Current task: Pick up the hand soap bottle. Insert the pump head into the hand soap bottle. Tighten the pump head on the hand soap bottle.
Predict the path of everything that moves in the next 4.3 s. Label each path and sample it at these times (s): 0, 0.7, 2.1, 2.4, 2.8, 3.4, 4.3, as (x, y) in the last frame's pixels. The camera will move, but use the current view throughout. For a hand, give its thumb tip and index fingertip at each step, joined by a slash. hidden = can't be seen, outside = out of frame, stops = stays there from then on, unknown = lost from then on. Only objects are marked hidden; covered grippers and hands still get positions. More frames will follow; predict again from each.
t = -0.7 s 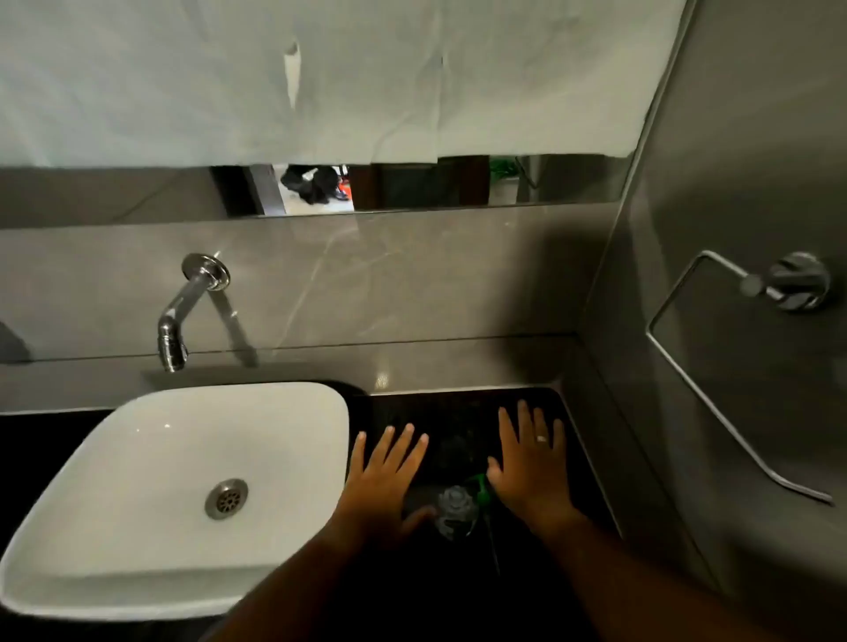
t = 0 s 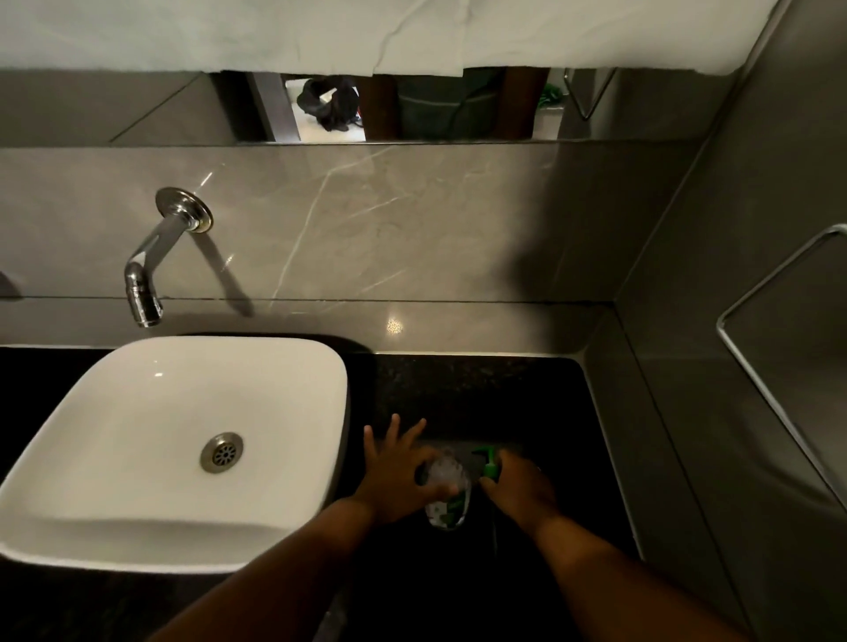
clear hand soap bottle: (447, 491) (439, 498) stops
green pump head with tube: (490, 466) (460, 366) (436, 455) (436, 457) (435, 453) (440, 457) (430, 458)
right hand: (481, 478)/(493, 468) (455, 382)/(459, 360) (425, 476)/(449, 421) (422, 477)/(446, 423) (427, 472)/(451, 420) (428, 477)/(446, 432) (437, 476)/(436, 438)

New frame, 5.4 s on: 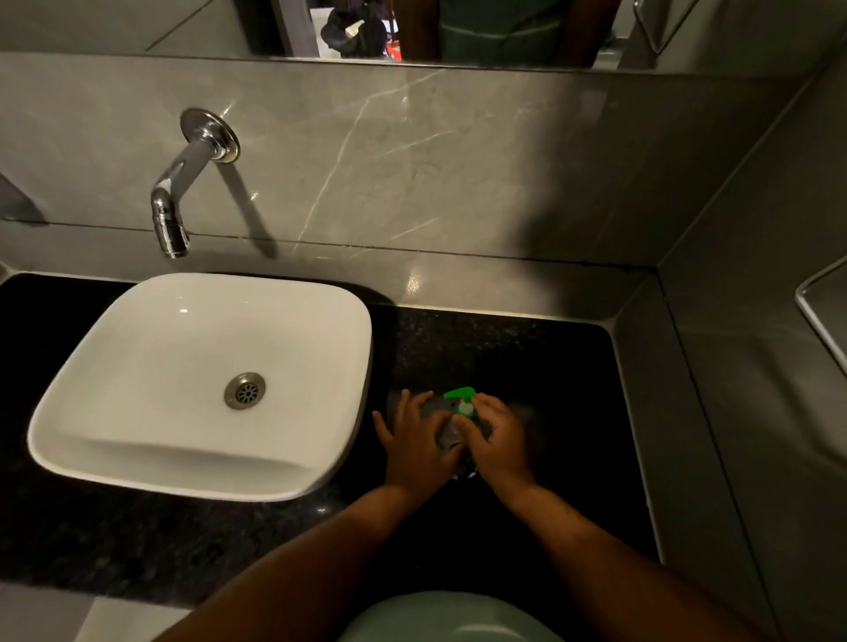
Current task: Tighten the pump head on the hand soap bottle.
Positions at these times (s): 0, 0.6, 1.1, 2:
green pump head with tube: (463, 402) (463, 424) (461, 423) (467, 432)
right hand: (454, 418)/(460, 404) (460, 439)/(474, 389) (464, 427)/(455, 411) (475, 418)/(462, 421)

